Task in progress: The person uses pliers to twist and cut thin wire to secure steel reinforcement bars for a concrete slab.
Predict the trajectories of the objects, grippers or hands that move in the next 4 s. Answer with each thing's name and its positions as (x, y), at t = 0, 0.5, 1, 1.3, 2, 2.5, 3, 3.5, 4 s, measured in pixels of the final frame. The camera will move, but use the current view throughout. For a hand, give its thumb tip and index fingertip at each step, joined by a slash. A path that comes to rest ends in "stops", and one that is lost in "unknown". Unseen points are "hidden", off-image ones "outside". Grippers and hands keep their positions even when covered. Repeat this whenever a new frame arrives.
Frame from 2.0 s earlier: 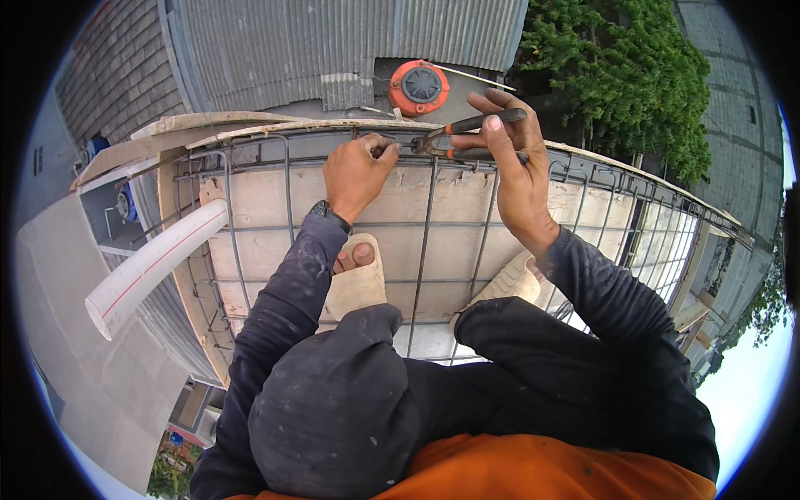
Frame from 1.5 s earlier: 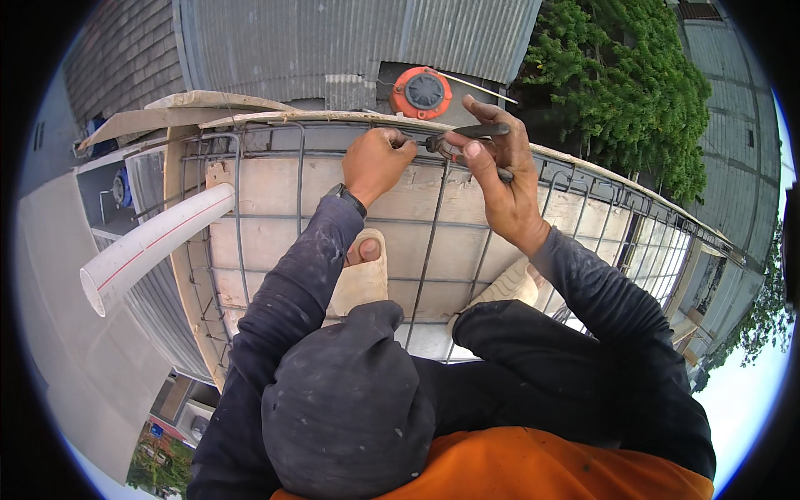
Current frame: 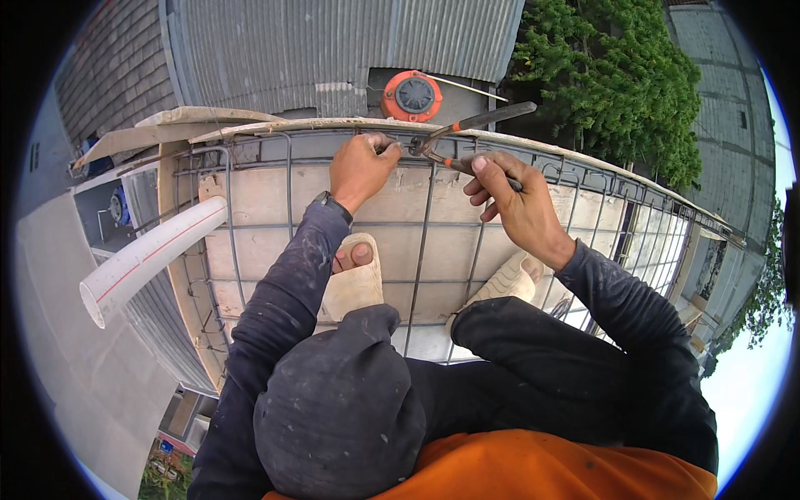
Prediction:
pliers with orange and black handles: (460, 145) (462, 157) (419, 265) (433, 258) stops
small coil of thin tie wire: hidden hidden hidden hidden hidden (385, 182) (380, 228) (377, 196) (399, 234)
left hand: (396, 148)/(393, 151) (393, 150)/(390, 155) (371, 148)/(365, 135) (379, 137)/(382, 154) (391, 143)/(394, 145) (377, 146)/(385, 152) (392, 232)/(391, 229) (365, 177)/(362, 172) (375, 148)/(373, 144)
right hand: (477, 165)/(467, 165) (516, 192)/(481, 182) (439, 333)/(429, 300) (430, 245)/(432, 216) (405, 134)/(403, 127) (422, 143)/(425, 137) (398, 149)/(390, 161) (372, 180)/(367, 185) (382, 191)/(378, 194)

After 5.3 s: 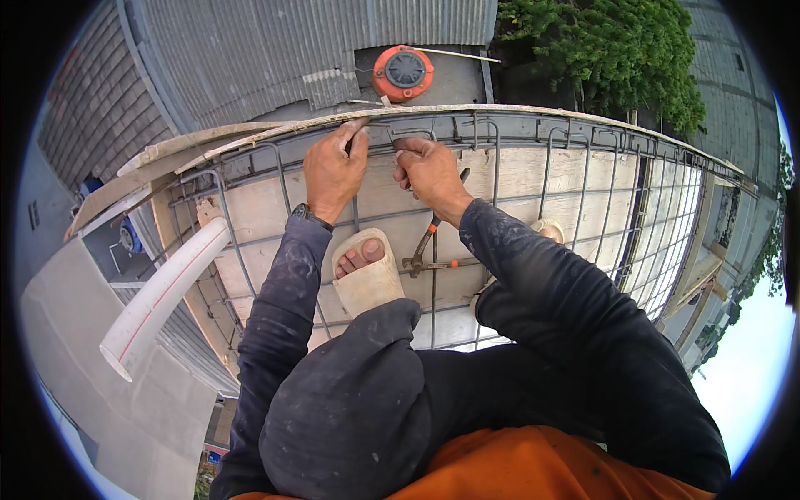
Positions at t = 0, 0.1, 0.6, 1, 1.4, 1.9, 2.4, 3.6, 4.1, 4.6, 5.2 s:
small coil of thin tie wire: (405, 184) (403, 184) (393, 183) (398, 189) (397, 188) (388, 184) hidden (373, 192) (373, 188) (372, 184) (382, 180)
left hand: (363, 132)/(363, 122) (361, 134)/(362, 124) (365, 133)/(376, 133) (357, 127)/(374, 122) (353, 128)/(373, 124) (368, 131)/(368, 126) (380, 125)/(377, 122) (372, 120)/(369, 123) (364, 125)/(362, 125) (366, 128)/(363, 126) (369, 131)/(370, 132)
right hand: (397, 154)/(394, 151) (399, 161)/(397, 151) (397, 160)/(387, 147) (397, 153)/(386, 145) (400, 154)/(384, 144) (397, 153)/(386, 143) (392, 159)/(382, 148) (380, 157)/(368, 153) (378, 149)/(368, 146) (379, 148)/(370, 147) (386, 143)/(378, 141)

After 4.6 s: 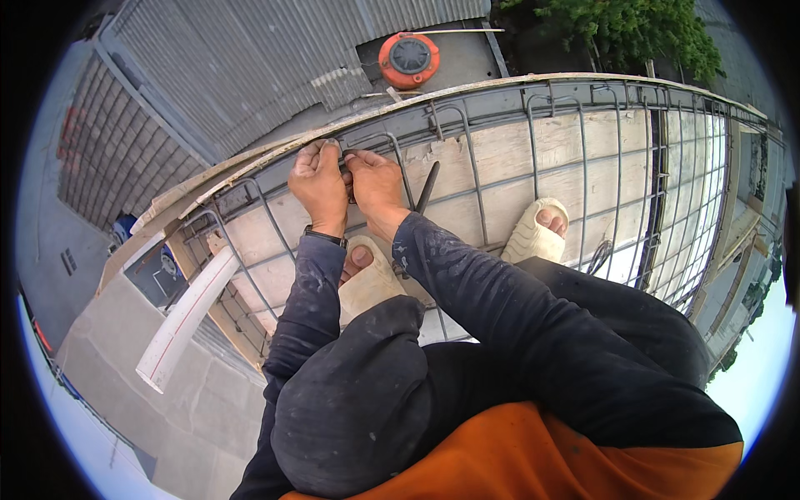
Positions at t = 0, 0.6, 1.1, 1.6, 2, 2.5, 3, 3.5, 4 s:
pliers with orange and black handles: (420, 222) (420, 222) (420, 222) (420, 222) (420, 222) (420, 222) (420, 222) (428, 240) (429, 251)
small coil of thin tie wire: (351, 192) (350, 191) hidden hidden hidden (370, 180) stops
left hand: (329, 142)/(328, 140) (333, 144)/(335, 145) (344, 147)/(343, 138) (354, 147)/(344, 132) (350, 141)/(343, 132) (345, 142)/(345, 133) (344, 145)/(342, 133) (324, 159)/(337, 147) (331, 139)/(349, 132)
right hand: (350, 157)/(344, 156) (351, 152)/(344, 152) (358, 151)/(364, 148) (351, 136)/(359, 129) (364, 124)/(375, 124) (375, 139)/(376, 157) (396, 137)/(401, 160) (435, 248)/(414, 232) (437, 263)/(437, 245)

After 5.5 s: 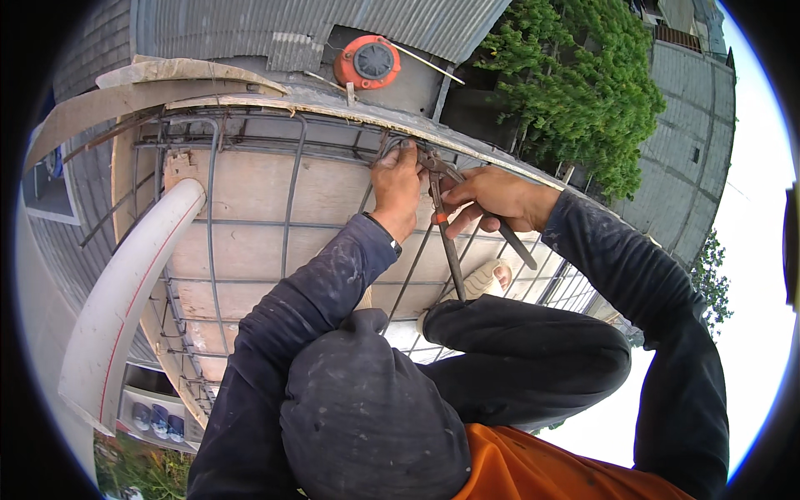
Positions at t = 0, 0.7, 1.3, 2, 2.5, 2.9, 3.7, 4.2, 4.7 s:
pliers with orange and black handles: (458, 210) (469, 205) (467, 209) (458, 218) (460, 216) (451, 223) (447, 214) (454, 222) (437, 218)
left hand: (410, 142)/(423, 147) (410, 141)/(424, 145) (406, 142)/(416, 139) (448, 205)/(458, 201) (467, 227)/(480, 217) (443, 235)/(456, 222) (448, 227)/(478, 215) (444, 234)/(447, 221) (440, 227)/(452, 220)
right hand: (447, 196)/(444, 198) (458, 213)/(470, 168) (469, 179)/(449, 213) (445, 254)/(455, 247) (493, 239)/(450, 250) (459, 231)/(433, 269) (462, 250)/(416, 256) (459, 236)/(437, 257) (445, 237)/(407, 258)

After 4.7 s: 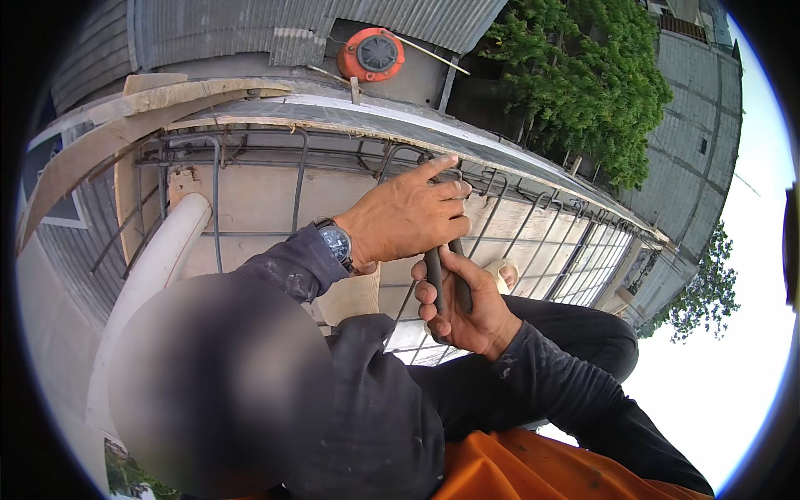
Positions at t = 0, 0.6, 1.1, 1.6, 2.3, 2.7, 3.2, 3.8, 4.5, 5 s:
pliers with orange and black handles: (441, 232) (435, 240) (430, 238) (444, 266) (454, 243) (460, 234) (436, 217) (461, 259) stops
small coil of thin tie wire: hidden hidden hidden (372, 182) (403, 210) (366, 195) (329, 193) (348, 191) (371, 185) (400, 221)
left hand: (444, 238)/(456, 232) (425, 239)/(452, 222) (438, 215)/(440, 181) (367, 183)/(375, 176) (389, 206)/(410, 156) (358, 199)/(365, 162) (323, 194)/(328, 162) (342, 194)/(347, 162) (365, 185)/(366, 159) (389, 221)/(394, 210)
right hand: (449, 250)/(412, 271) (429, 277)/(399, 274) (404, 253)/(405, 280) (457, 280)/(454, 262) (448, 249)/(457, 222) (455, 253)/(458, 221) (424, 231)/(430, 212) (444, 211)/(455, 195) (436, 173)/(441, 196) (438, 180)/(430, 187)

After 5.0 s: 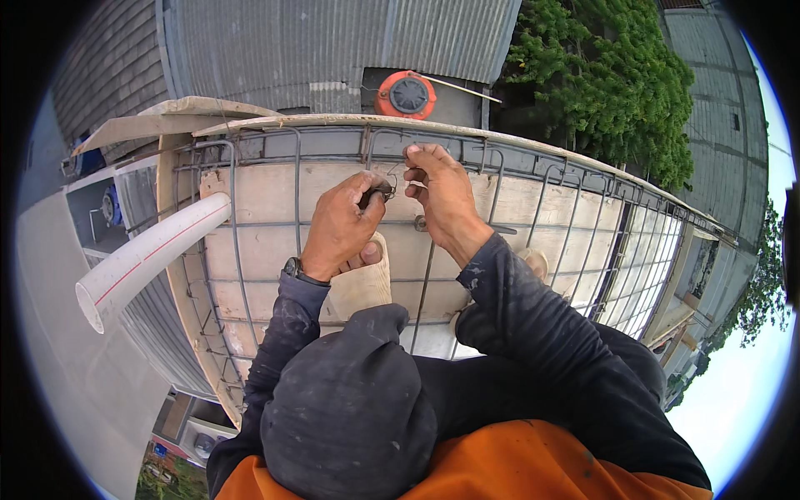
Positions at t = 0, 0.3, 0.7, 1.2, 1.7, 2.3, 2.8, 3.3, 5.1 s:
small coil of thin tie wire: (381, 189) (385, 185) (406, 190) (475, 233) (476, 258) (484, 215) (489, 185) (476, 185) hidden
left hand: (377, 194)/(382, 185) (377, 190)/(383, 179) (397, 192)/(401, 191) (398, 176)/(389, 155) (405, 167)/(388, 170) (396, 154)/(407, 146) (408, 147)/(407, 136) (418, 148)/(422, 146) (426, 168)/(428, 156)
right hand: (412, 147)/(409, 157) (444, 132)/(433, 134) (434, 106)/(424, 113) (414, 161)/(416, 171) (438, 191)/(431, 204) (452, 165)/(460, 176) (449, 143)/(461, 144) (440, 136)/(453, 140) (435, 173)/(431, 154)

